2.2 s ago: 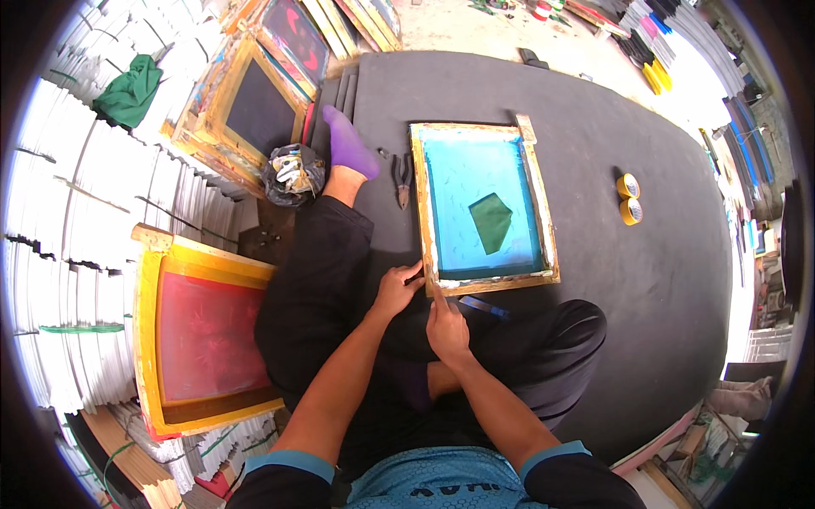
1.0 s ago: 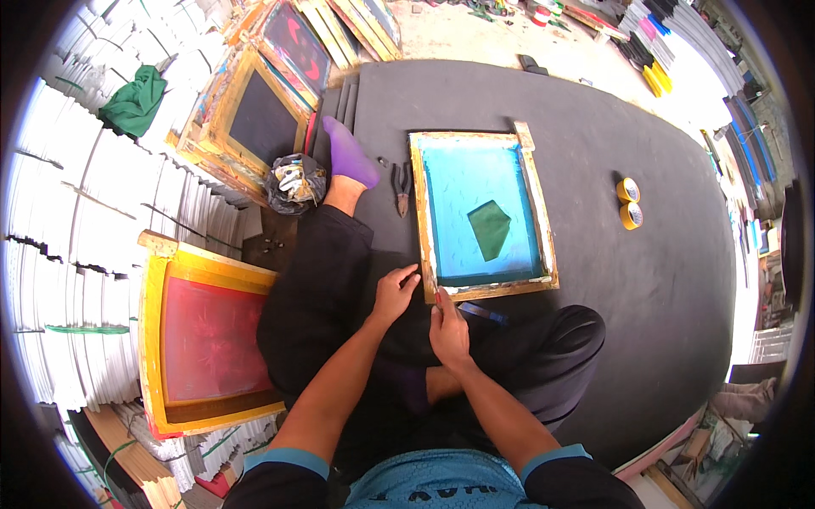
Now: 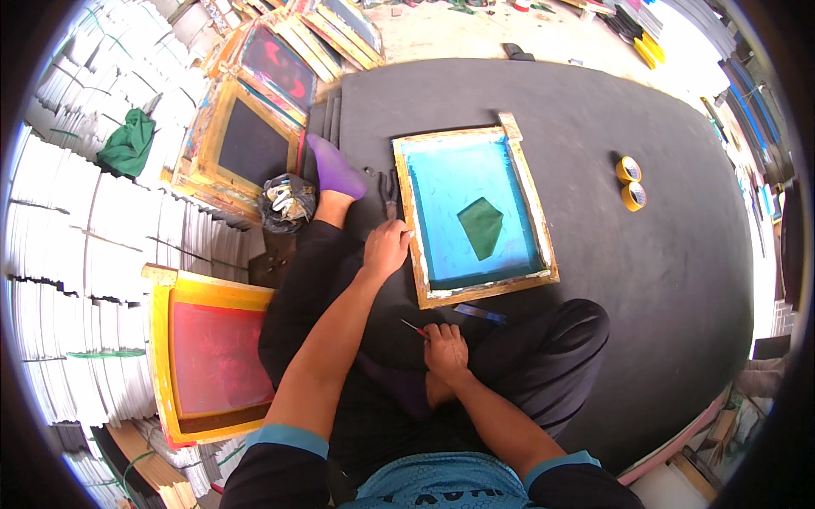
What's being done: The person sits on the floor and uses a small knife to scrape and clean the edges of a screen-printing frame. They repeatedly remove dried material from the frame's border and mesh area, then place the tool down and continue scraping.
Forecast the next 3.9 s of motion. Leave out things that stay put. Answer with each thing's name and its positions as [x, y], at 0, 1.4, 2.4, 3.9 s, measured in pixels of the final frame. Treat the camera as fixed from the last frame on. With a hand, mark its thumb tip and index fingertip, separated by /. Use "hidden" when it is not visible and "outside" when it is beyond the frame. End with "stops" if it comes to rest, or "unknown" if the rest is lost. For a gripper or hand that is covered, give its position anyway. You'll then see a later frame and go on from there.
small pale scrap of old tape: hidden [402, 266] [428, 263] [405, 268]
left hand: [409, 233]/[405, 232] [399, 263]/[401, 265] [426, 287]/[427, 284] [402, 264]/[409, 265]
right hand: [426, 341]/[429, 328] [433, 279]/[433, 278] [436, 256]/[439, 252] [410, 270]/[406, 260]

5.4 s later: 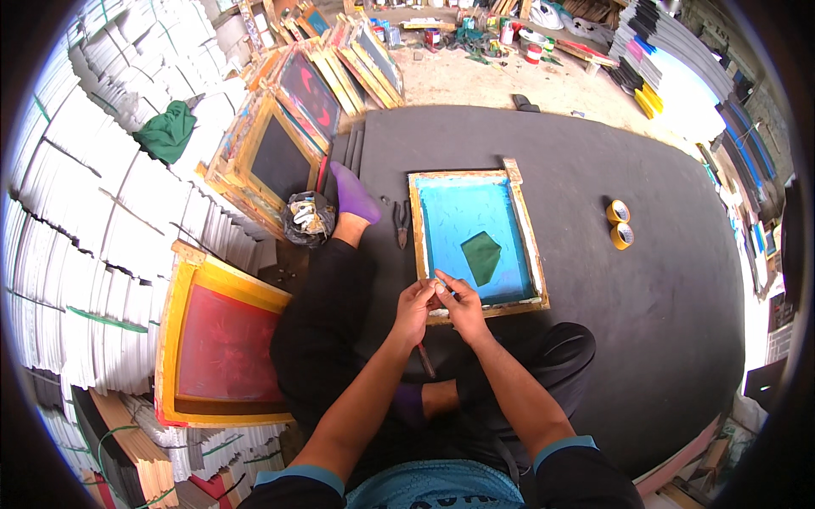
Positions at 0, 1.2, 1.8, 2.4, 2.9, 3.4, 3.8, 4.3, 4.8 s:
blue utility knife: [476, 333] [476, 333] [476, 333] [476, 333] [472, 334] [469, 335] [466, 336] [467, 337] [469, 309]
small pale scrap of old tape: [438, 286] [442, 295] [366, 264] [309, 223] hidden hidden hidden hidden hidden
left hand: [433, 282]/[438, 285] [439, 296]/[443, 301] [366, 263]/[368, 270] [310, 220]/[309, 224] [325, 228]/[322, 237] [444, 311]/[422, 289] [436, 305]/[416, 284] [435, 305]/[418, 286] [433, 312]/[420, 292]
right hand: [437, 289]/[438, 272] [443, 293]/[443, 292] [391, 287]/[387, 277] [412, 298]/[410, 289] [440, 320]/[451, 310] [461, 327]/[472, 313] [474, 338]/[475, 333] [472, 335]/[473, 327] [463, 309]/[467, 297]

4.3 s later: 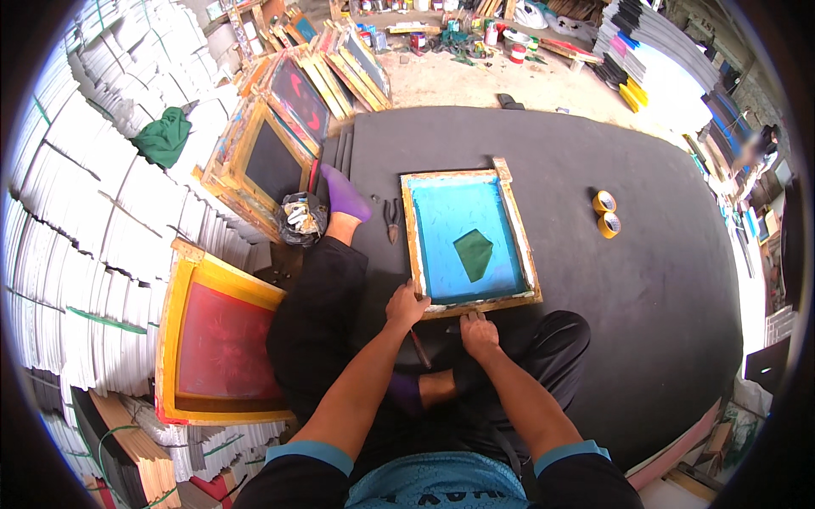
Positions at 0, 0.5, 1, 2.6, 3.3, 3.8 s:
wooden screen-printing frame with blue mesh: [469, 241] [470, 244] [474, 272] stops
blue utility knife: [461, 328] [461, 297] [461, 250] [440, 221] stops
left hand: [428, 299]/[411, 282] [427, 305]/[413, 287] [424, 333]/[408, 308] [432, 284]/[412, 265] stops
right hand: [466, 327]/[466, 320] [455, 299]/[459, 288] [460, 268]/[462, 252] [449, 237]/[444, 230] stops

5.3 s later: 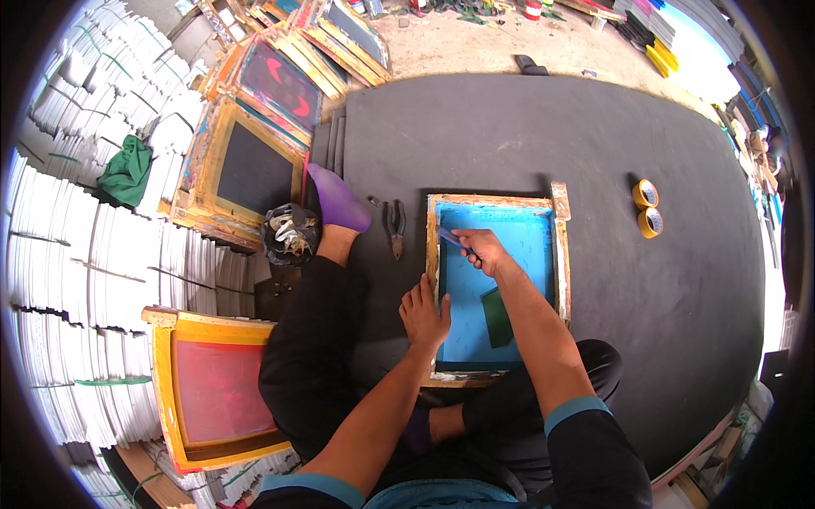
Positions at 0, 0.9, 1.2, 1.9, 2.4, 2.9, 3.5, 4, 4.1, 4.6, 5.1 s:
blue utility knife: [453, 239] [451, 239] [431, 252] [480, 238] [575, 220] [579, 254] stops
right hand: [462, 239]/[454, 233] [461, 238]/[453, 232] [447, 247]/[437, 243] [487, 245]/[486, 241] [573, 232]/[576, 226] [509, 236]/[514, 225] [450, 239]/[440, 227] [443, 219]/[444, 216] [443, 217]/[443, 214] [444, 219]/[444, 211] [442, 228]/[439, 220]

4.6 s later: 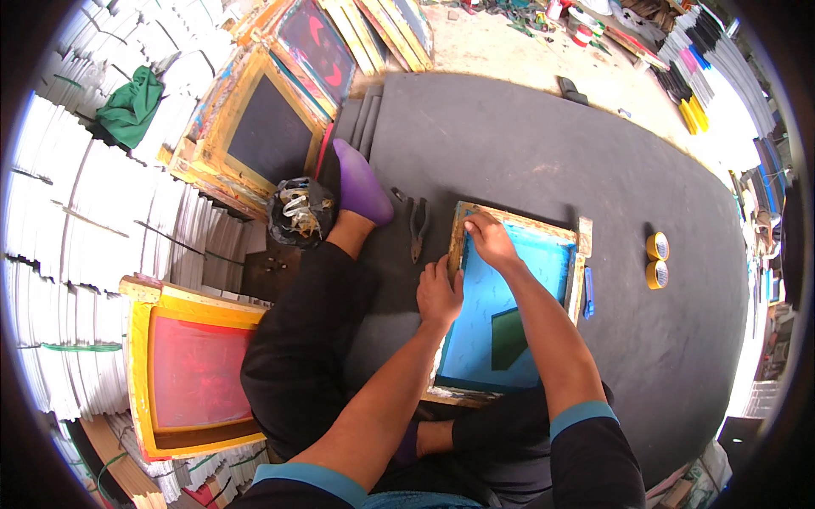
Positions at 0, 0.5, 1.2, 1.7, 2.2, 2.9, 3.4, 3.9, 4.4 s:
brown strip of old tape: hidden hidden [465, 219] [465, 218] [462, 226] [498, 179] [475, 247] [475, 275] [471, 273]
right hand: [466, 228]/[468, 220] [462, 237]/[461, 228] [468, 215]/[471, 211] [467, 215]/[469, 212] [463, 229]/[464, 219] [502, 165]/[505, 171] [483, 233]/[476, 229] [483, 262]/[479, 259] [479, 261]/[477, 255]

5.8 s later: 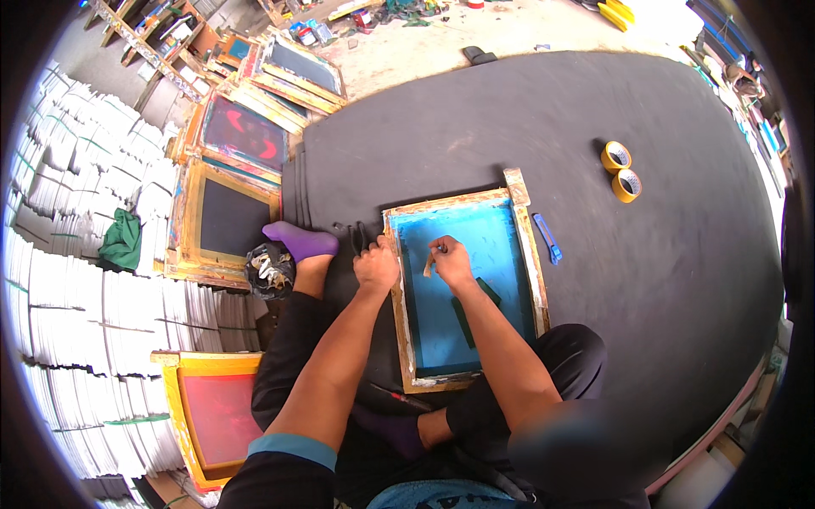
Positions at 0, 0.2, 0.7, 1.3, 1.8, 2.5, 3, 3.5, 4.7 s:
brown strip of old tape: [429, 262] [427, 261] [429, 261] [429, 262] [422, 270] [414, 282] [409, 279] [409, 311] [385, 333]
left hand: [388, 253]/[382, 247] [390, 258]/[392, 246] [394, 254]/[390, 249] [390, 251]/[382, 249] [380, 255]/[379, 261] [400, 249]/[388, 259] [386, 270]/[386, 279] [390, 309]/[392, 319] [374, 329]/[380, 328]
right hand: [433, 247]/[431, 245] [432, 245]/[430, 243] [434, 245]/[431, 242] [433, 247]/[431, 246] [426, 256]/[424, 255] [415, 282]/[415, 279] [413, 286]/[411, 272] [413, 312]/[412, 309] [388, 339]/[388, 326]

